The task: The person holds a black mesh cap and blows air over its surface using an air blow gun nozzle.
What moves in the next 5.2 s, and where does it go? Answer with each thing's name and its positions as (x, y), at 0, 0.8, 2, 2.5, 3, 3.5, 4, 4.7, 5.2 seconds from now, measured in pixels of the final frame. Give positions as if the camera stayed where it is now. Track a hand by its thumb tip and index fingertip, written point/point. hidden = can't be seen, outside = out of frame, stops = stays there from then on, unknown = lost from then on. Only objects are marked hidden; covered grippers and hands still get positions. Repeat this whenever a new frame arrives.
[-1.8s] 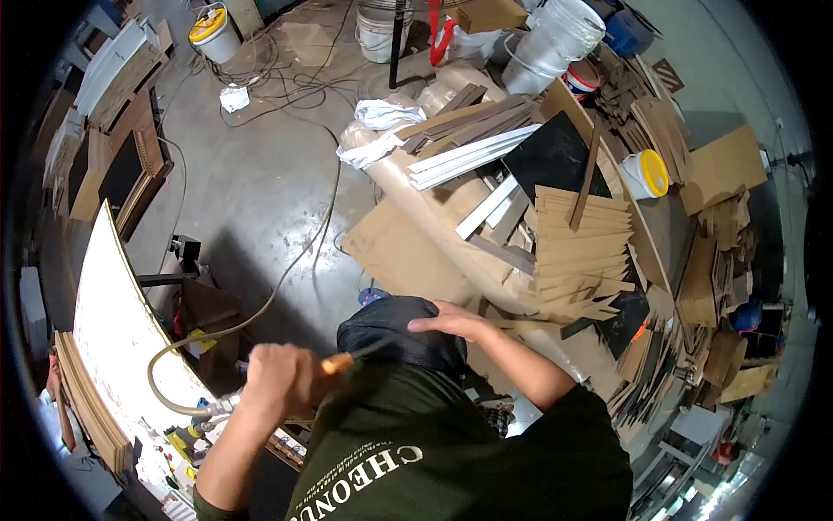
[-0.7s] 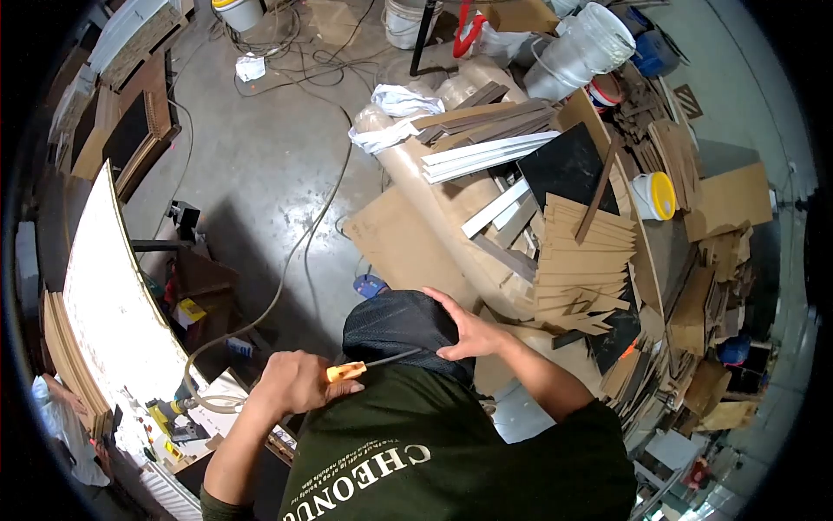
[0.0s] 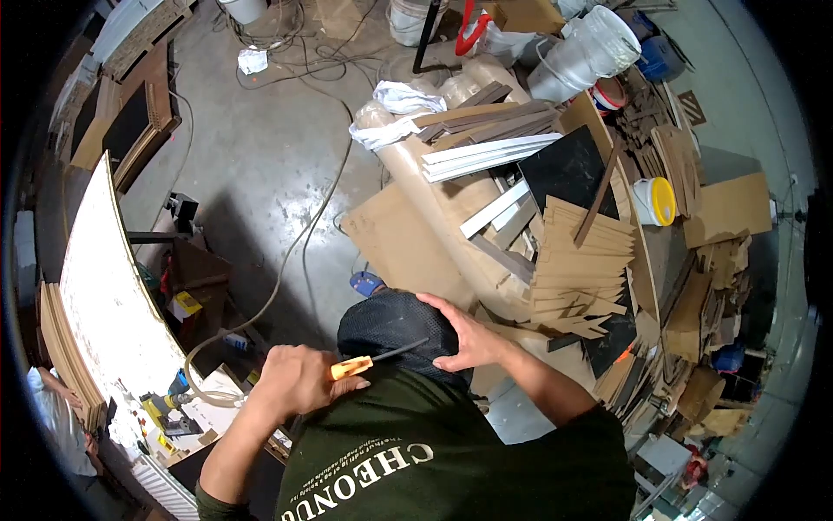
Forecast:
orange air blow gun with hose: (346, 369) (329, 351) (316, 367) (316, 368) (313, 372) (342, 365) (330, 343) (326, 364) (292, 384)
left hand: (366, 386)/(325, 375) (341, 370)/(299, 362) (338, 383)/(303, 369) (334, 385)/(301, 373) (322, 390)/(286, 376) (315, 370)/(310, 367) (309, 354)/(299, 357) (342, 380)/(303, 370) (314, 401)/(284, 386)
right hand: (440, 362)/(424, 295) (424, 353)/(421, 295) (395, 300)/(416, 293) (395, 305)/(418, 296) (413, 310)/(420, 302) (412, 307)/(425, 299) (414, 311)/(425, 303) (454, 327)/(455, 313) unknown

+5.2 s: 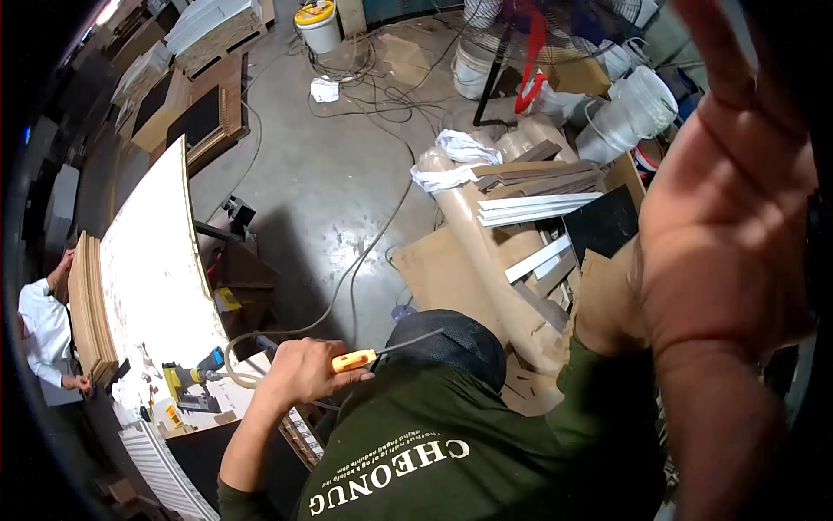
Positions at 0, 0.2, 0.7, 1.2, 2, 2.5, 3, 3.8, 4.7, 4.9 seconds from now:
orange air blow gun with hose: (350, 361) (350, 370) (338, 361) (177, 444) (203, 430) (149, 436) (138, 453) hidden (379, 345) (414, 334)
left hand: (369, 377)/(340, 363) (370, 385)/(340, 374) (364, 376)/(338, 361) (199, 439)/(195, 424) (185, 449)/(181, 411) (153, 449)/(159, 417) (139, 428)/(129, 415) unknown

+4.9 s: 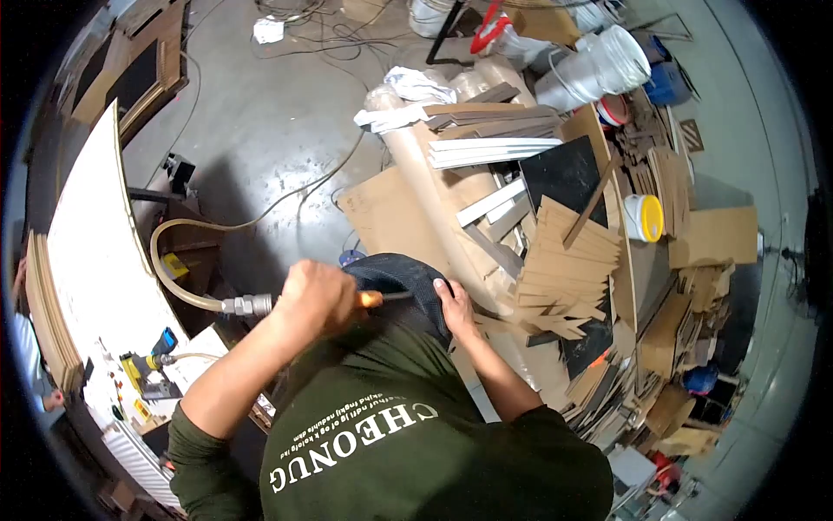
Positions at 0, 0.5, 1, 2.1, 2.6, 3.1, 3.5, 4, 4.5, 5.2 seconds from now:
orange air blow gun with hose: (366, 300) (373, 298) (373, 291) (376, 288) (378, 296) (377, 291) (376, 304) (371, 280) (378, 281) (387, 281)
left hand: (349, 305)/(332, 307) (357, 301)/(338, 300) (347, 289)/(340, 294) (363, 286)/(344, 287) (365, 293)/(346, 293) (366, 290)/(349, 290) (368, 313)/(343, 297) (368, 290)/(339, 276) (371, 294)/(346, 276) (384, 291)/(355, 274)
right hand: (438, 281)/(439, 284) (439, 279)/(443, 280) (436, 279)/(439, 280) (436, 279)/(441, 283) (428, 285)/(437, 281) (421, 291)/(437, 277) (424, 315)/(433, 278) (413, 313)/(440, 275) (408, 299)/(428, 266) (407, 301)/(419, 268)

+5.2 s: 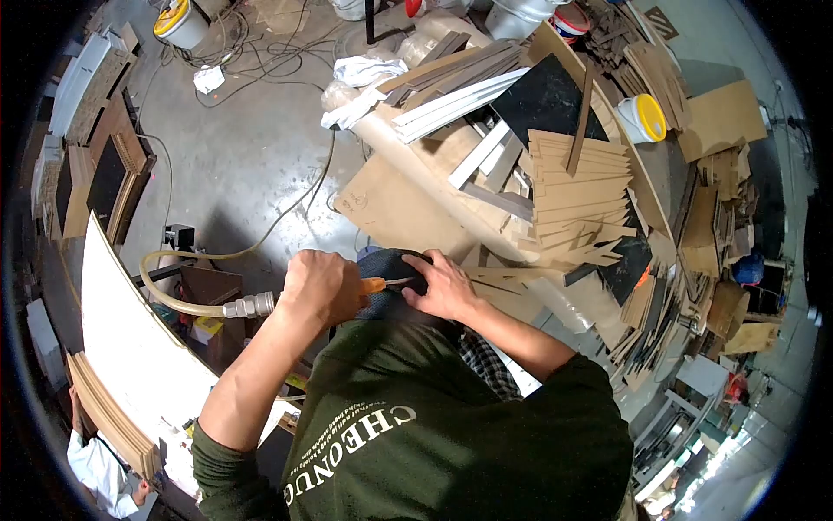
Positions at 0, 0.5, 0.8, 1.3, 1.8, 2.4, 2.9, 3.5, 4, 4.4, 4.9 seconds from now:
orange air blow gun with hose: (368, 285) (366, 287) (371, 291) (372, 286) (375, 282) stops
left hand: (368, 297)/(335, 290) (369, 304)/(333, 290) (372, 304)/(337, 292) (374, 301)/(338, 288) (379, 299)/(341, 286) (386, 289)/(344, 283) (393, 292)/(348, 284) (377, 295)/(349, 285) (387, 294)/(346, 286) stops

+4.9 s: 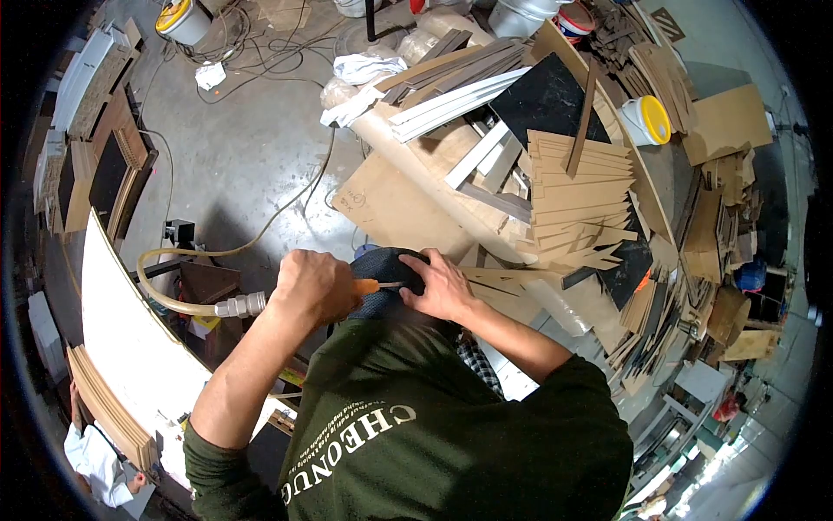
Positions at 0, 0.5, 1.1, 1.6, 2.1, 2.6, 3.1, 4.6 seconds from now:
orange air blow gun with hose: (362, 287) (340, 290) (329, 285) (336, 287) (344, 289) (361, 308) (341, 286) (349, 287)
left hand: (366, 298)/(326, 289) (344, 307)/(311, 298) (328, 301)/(298, 294) (336, 303)/(304, 292) (345, 306)/(314, 295) (357, 317)/(326, 310) (338, 300)/(309, 289) (351, 298)/(315, 291)

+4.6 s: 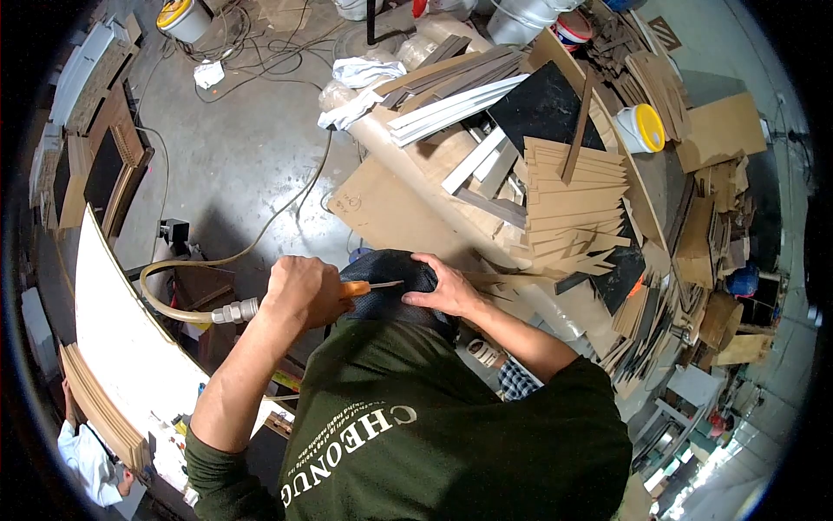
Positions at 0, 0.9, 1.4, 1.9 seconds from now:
orange air blow gun with hose: (351, 289) (351, 294) (339, 342) (336, 350)
left hand: (353, 300)/(317, 293) (342, 304)/(331, 296) (346, 353)/(333, 345) (343, 359)/(330, 351)

